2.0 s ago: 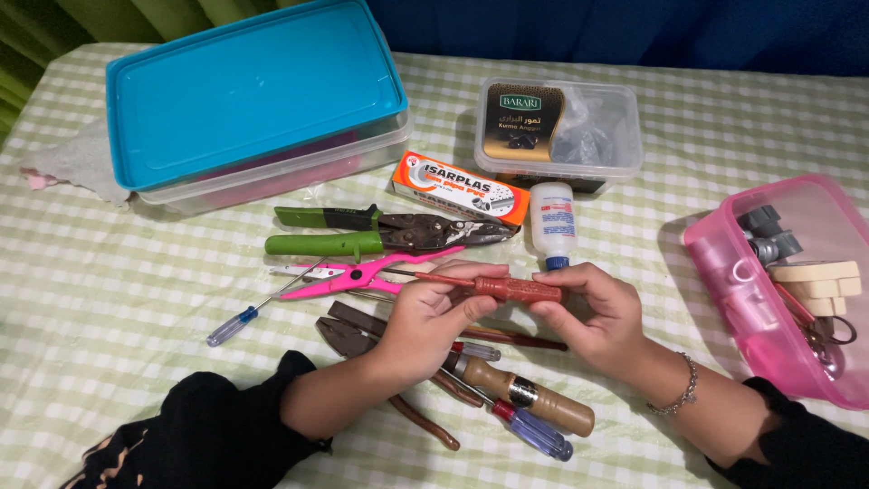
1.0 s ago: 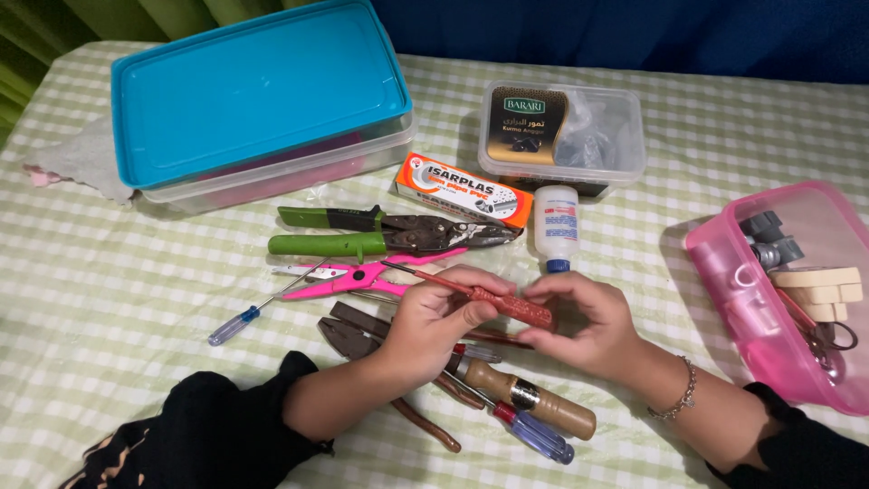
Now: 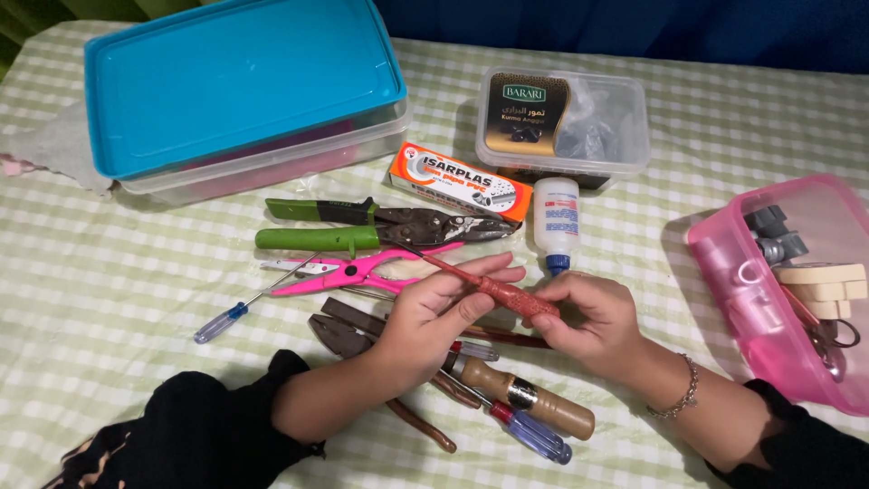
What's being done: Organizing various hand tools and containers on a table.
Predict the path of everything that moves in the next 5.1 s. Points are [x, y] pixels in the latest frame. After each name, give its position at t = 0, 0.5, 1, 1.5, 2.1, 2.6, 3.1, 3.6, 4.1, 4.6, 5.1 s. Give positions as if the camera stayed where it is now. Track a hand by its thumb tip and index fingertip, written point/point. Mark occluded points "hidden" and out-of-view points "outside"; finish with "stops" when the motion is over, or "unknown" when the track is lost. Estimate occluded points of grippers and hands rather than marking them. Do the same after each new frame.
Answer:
red-handled screwdriver: [494, 288] [493, 288] [504, 293] [530, 290] [515, 295] [525, 303] [524, 308] [530, 316] [534, 314] [528, 306] [525, 319]
left hand: [488, 298]/[508, 261] [489, 298]/[507, 272] [498, 311]/[510, 285] [500, 315]/[521, 283] [500, 309]/[521, 296] [508, 324]/[519, 298] [507, 323]/[525, 299] [505, 331]/[527, 306] [502, 324]/[527, 302] [502, 320]/[518, 304] [503, 326]/[521, 307]
right hand: [536, 317]/[537, 300] [532, 314]/[527, 293] [516, 330]/[521, 295] [524, 318]/[526, 286] [518, 332]/[541, 298] [525, 332]/[536, 303] [527, 324]/[524, 297] [517, 340]/[523, 305] [530, 328]/[524, 323] [520, 342]/[518, 330] [511, 353]/[523, 324]

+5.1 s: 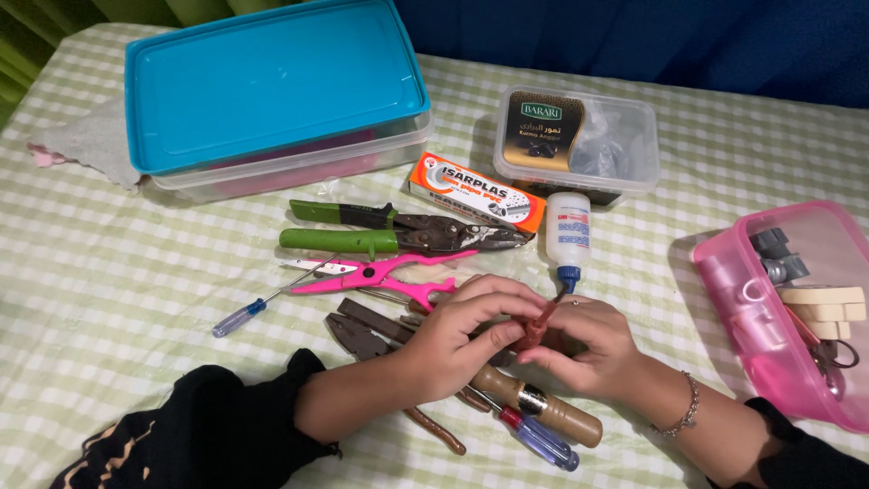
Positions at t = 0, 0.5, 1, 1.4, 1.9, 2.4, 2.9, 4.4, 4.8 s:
left hand: [518, 332]/[536, 314] [522, 334]/[536, 313] [518, 333]/[538, 316] [530, 362]/[545, 324] [519, 335]/[548, 320] [522, 338]/[538, 312] [518, 331]/[534, 311] [529, 352]/[540, 329] [518, 330]/[537, 312]
right hand: [521, 360]/[535, 332] [528, 352]/[521, 342] [525, 355]/[528, 334] [531, 357]/[542, 315] [535, 348]/[525, 312] [529, 343]/[529, 309] [528, 341]/[528, 314] [529, 350]/[533, 315] [529, 342]/[527, 306]

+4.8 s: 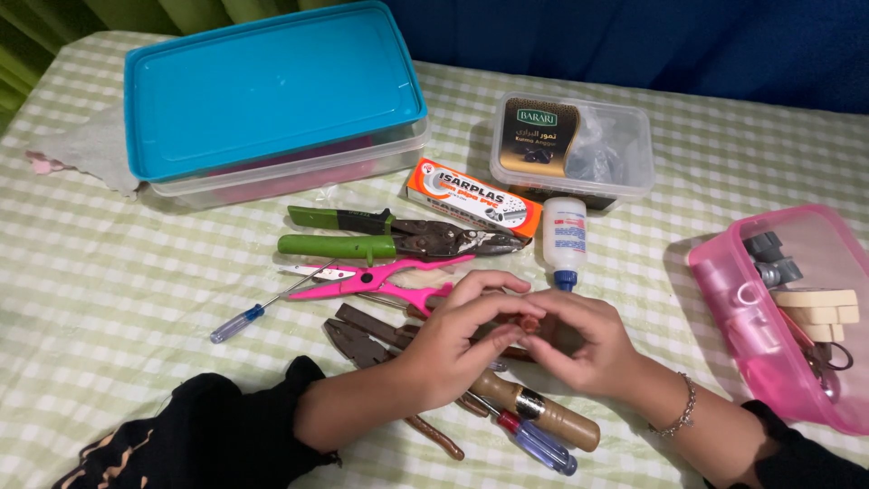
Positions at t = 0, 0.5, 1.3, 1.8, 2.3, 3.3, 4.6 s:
red-handled screwdriver: [530, 323] [526, 318] [530, 319] [531, 318] [533, 323] [521, 305] [516, 289]
left hand: [515, 333]/[533, 315] [524, 344]/[529, 306] [519, 339]/[524, 306] [518, 340]/[527, 314] [517, 336]/[531, 315] [506, 313]/[517, 287] [484, 288]/[488, 279]
right hand: [526, 345]/[523, 309] [525, 341]/[531, 319] [528, 353]/[532, 320] [520, 356]/[528, 313] [518, 355]/[527, 324] [531, 332]/[537, 299] [552, 310]/[549, 276]

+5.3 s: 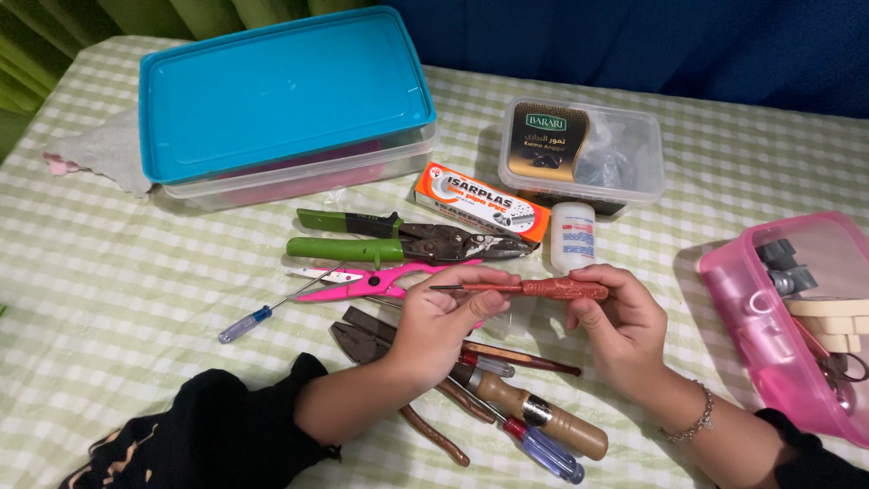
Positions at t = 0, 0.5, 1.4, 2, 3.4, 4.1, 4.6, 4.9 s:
red-handled screwdriver: [534, 287] [529, 289] [526, 287] [527, 283] [526, 290] [523, 297] [516, 303] [513, 305]
left hand: [498, 296]/[506, 279] [485, 286]/[493, 276] [483, 281]/[494, 273] [478, 277]/[497, 269] [482, 280]/[503, 274] [499, 295]/[517, 280] [493, 293]/[489, 284] [490, 292]/[490, 286]
right hand: [577, 304]/[578, 276] [573, 314]/[562, 278] [571, 314]/[565, 279] [564, 314]/[570, 276] [562, 316]/[558, 280] [551, 323]/[548, 290] [540, 338]/[540, 296] [546, 331]/[537, 302]

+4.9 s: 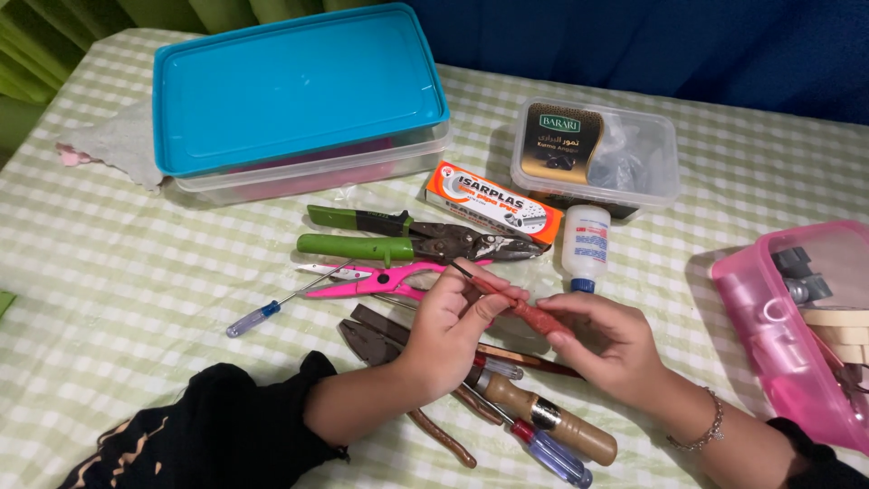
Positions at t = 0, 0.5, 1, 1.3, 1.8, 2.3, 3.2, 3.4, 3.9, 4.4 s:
red-handled screwdriver: [523, 310] [533, 308] [533, 306] [537, 299] [542, 299] [539, 297] [540, 297] [537, 299] [534, 301] [533, 306]
left hand: [500, 296]/[500, 289] [506, 297]/[514, 284] [502, 292]/[507, 285] [500, 292]/[510, 281] [500, 292]/[513, 281] [497, 291]/[511, 281] [499, 290]/[515, 280] [501, 291]/[516, 280] [500, 290]/[519, 284] [502, 294]/[523, 288]
right hand: [555, 336]/[546, 307] [552, 343]/[555, 305] [550, 343]/[550, 303] [556, 333]/[558, 295] [562, 330]/[567, 293] [578, 324]/[571, 292] [569, 328]/[578, 299] [566, 329]/[575, 304] [562, 329]/[568, 304] [547, 343]/[551, 304]

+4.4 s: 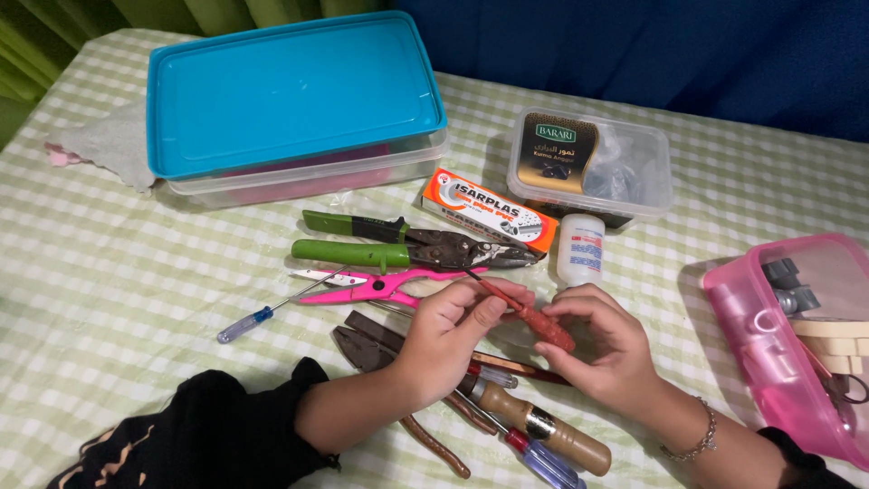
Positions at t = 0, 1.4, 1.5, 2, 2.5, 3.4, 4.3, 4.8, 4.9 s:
left hand: [498, 302]/[519, 295] [490, 300]/[517, 291] [486, 294]/[516, 293] [494, 301]/[509, 294] [505, 315]/[527, 292] [511, 326]/[522, 311] [514, 325]/[531, 309] [507, 320]/[512, 307] [509, 320]/[513, 307]

